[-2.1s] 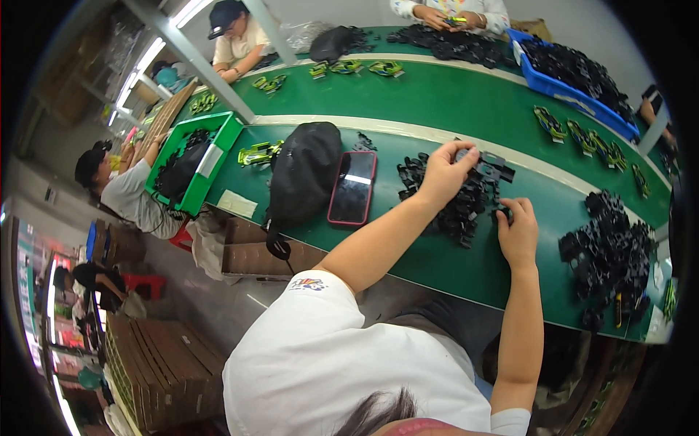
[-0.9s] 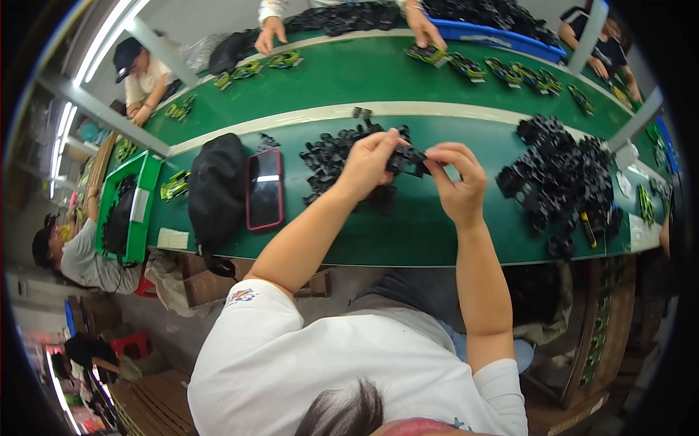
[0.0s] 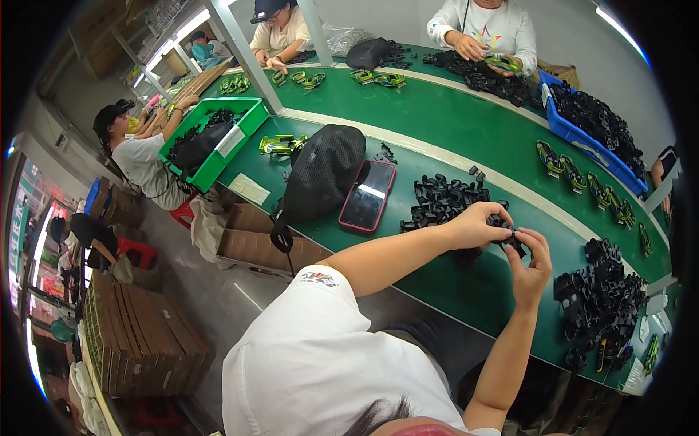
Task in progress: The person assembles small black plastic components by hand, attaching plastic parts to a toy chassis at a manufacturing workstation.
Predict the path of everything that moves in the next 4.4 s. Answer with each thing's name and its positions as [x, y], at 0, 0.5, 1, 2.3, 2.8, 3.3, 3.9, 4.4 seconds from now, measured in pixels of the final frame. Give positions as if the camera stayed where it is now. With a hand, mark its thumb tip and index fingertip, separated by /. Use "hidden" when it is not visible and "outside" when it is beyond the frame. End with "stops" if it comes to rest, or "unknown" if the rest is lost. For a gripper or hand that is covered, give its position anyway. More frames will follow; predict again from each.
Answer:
black plastic toy chassis: [506, 234] [504, 237] [509, 236] [501, 226] [501, 232] [492, 113] [458, 68] hidden
left hand: [508, 234]/[506, 228] [509, 226]/[506, 229] [509, 224]/[508, 226] [494, 222]/[502, 210] [495, 246]/[506, 215] [491, 123]/[483, 105] [462, 74]/[452, 56] [554, 287]/[566, 279]
right hand: [506, 248]/[515, 236] [503, 250]/[510, 234] [508, 246]/[513, 233] [509, 231]/[509, 225] [516, 236]/[515, 233] [520, 229]/[522, 232] [510, 231]/[513, 240] [506, 228]/[506, 229]

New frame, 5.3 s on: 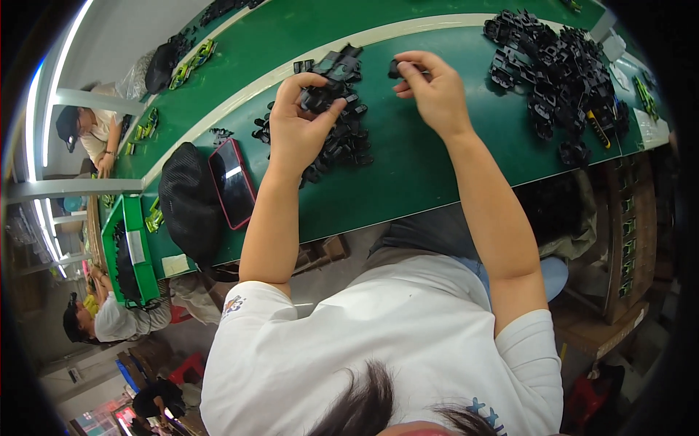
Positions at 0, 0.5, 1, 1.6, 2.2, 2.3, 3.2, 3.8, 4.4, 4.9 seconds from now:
black plastic toy chassis: [331, 83] [358, 90] [369, 100] [370, 97] [375, 98] [374, 97] [377, 95] [260, 9] hidden hidden
black plastic toy chassis: hidden hidden hidden hidden hidden hidden hidden hidden [522, 74] [449, 21]
small black plastic part: [395, 69] [385, 78] [381, 89] hidden hidden hidden hidden hidden hidden hidden
left hand: [343, 103]/[324, 86] [352, 105]/[342, 77] [364, 115]/[358, 83] [366, 113]/[358, 81] [370, 116]/[362, 86] [368, 114]/[359, 85] [369, 118]/[358, 85] [259, 11]/[246, 12] [504, 70]/[508, 51] [432, 5]/[432, 12]
right hand: [398, 64]/[393, 59] [388, 85]/[382, 65] [385, 94]/[387, 83] [388, 82]/[385, 74] [379, 89]/[388, 87] [380, 86]/[388, 84] [388, 76]/[388, 79] [400, 84]/[409, 90] [389, 88]/[395, 89] [386, 73]/[394, 76]

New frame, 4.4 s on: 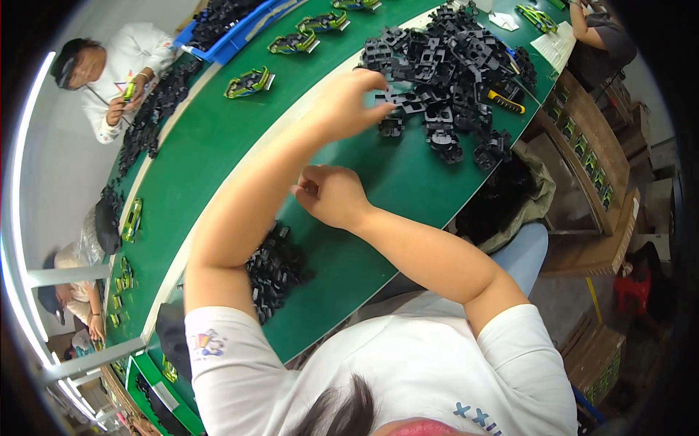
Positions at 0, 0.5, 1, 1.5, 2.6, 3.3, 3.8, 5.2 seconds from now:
black plastic toy chassis: [406, 101] [313, 104] [265, 157] [275, 221] [289, 227] [293, 228] [287, 221] [225, 204]
black plastic toy chassis: hidden [345, 87] [318, 134] [317, 146] stops
left hand: [388, 111]/[383, 86] [292, 96]/[296, 99] [266, 166]/[259, 159] [245, 205]/[243, 196] [269, 217]/[269, 205] [276, 220]/[280, 208] [266, 219]/[269, 206] [239, 221]/[209, 201]
right hand: [297, 192]/[303, 188] [287, 182]/[296, 178] [306, 137]/[298, 156] [281, 202]/[277, 206] [289, 210]/[297, 204] [293, 213]/[294, 203] [286, 206]/[290, 195] [291, 192]/[297, 177]

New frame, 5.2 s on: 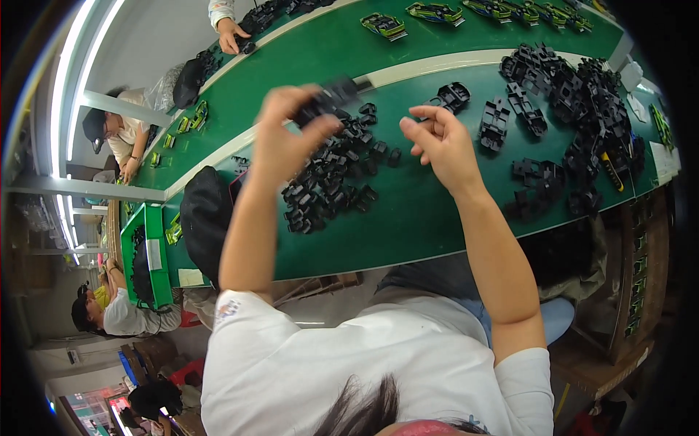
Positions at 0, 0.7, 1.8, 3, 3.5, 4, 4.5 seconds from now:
black plastic toy chassis: [446, 101] [446, 101] [363, 136] [367, 148] [373, 149] [371, 147] [377, 150]
small black plastic part: hidden hidden [398, 119] [371, 136] hidden hidden hidden
left hand: [333, 124]/[314, 91] [294, 16]/[275, 6] [344, 133]/[339, 107] [347, 140]/[348, 118] [346, 140]/[349, 120] [354, 147]/[351, 123] [361, 148]/[360, 129]
right hand: [398, 125]/[407, 119] [384, 149]/[395, 151] [402, 123]/[398, 107] [381, 163]/[378, 144] [381, 160]/[382, 132] [385, 145]/[387, 123] [387, 146]/[389, 137]

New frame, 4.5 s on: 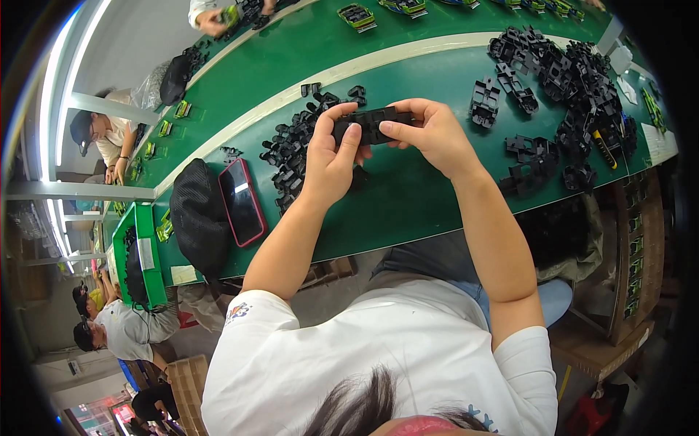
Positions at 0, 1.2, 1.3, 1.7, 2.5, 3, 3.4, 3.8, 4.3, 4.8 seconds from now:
black plastic toy chassis: [372, 125] [267, 32] [265, 26] [251, 11] hidden hidden hidden hidden hidden hidden
black plastic toy chassis: [484, 104] [484, 104] [484, 104] [484, 104] [345, 20] [348, 130] [343, 129] [361, 131] [367, 129] [370, 125]
small black plastic part: hidden hidden hidden hidden hidden [388, 114] [353, 116] hidden hidden hidden
left hand: [355, 127]/[354, 108] [271, 50]/[253, 34] [270, 36]/[254, 30] [263, 13]/[243, 8] [352, 21]/[350, 10] [335, 109]/[322, 105] [323, 109]/[338, 106] [323, 115]/[342, 108] [333, 122]/[345, 113] [364, 134]/[350, 107]
right hand: [382, 124]/[383, 116] [381, 118]/[395, 103] [378, 132]/[395, 113] [375, 124]/[383, 118] [367, 139]/[362, 117] [396, 117]/[383, 103] [373, 139]/[358, 127] [368, 142]/[365, 121] [374, 126]/[376, 116] [380, 118]/[380, 112]

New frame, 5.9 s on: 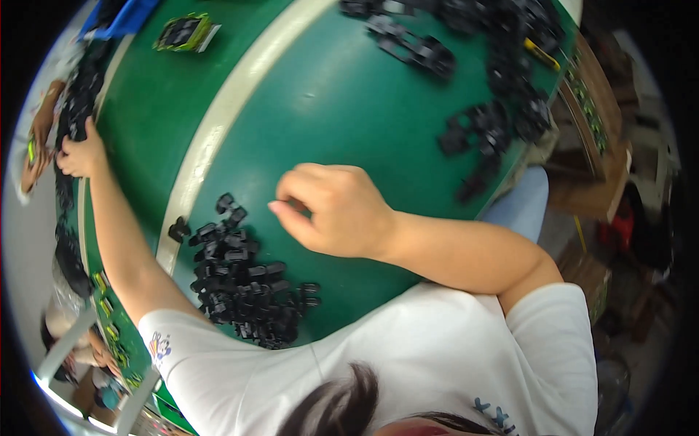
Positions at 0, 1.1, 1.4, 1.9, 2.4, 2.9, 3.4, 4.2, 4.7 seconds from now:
black plastic toy chassis: [412, 47] [199, 169] [204, 217] [270, 204] [281, 221] [282, 216] [283, 210] [280, 213] [277, 208]
small black plastic part: hidden hidden [300, 231] [289, 236] [282, 265] hidden hidden hidden hidden
left hand: [93, 114]/[69, 134] [169, 249]/[173, 245] [174, 276]/[185, 264] [226, 250]/[244, 239] [243, 253]/[263, 242] [242, 259]/[255, 248] [251, 272]/[256, 254] [252, 258]/[255, 246] [279, 252]/[255, 242]
right hand: [282, 204]/[293, 202] [324, 259]/[298, 264] [307, 229]/[296, 222] [296, 220]/[285, 233] [307, 262]/[298, 270] [304, 271]/[290, 264] [295, 248]/[282, 221] [292, 243]/[286, 221] [295, 240]/[285, 219]

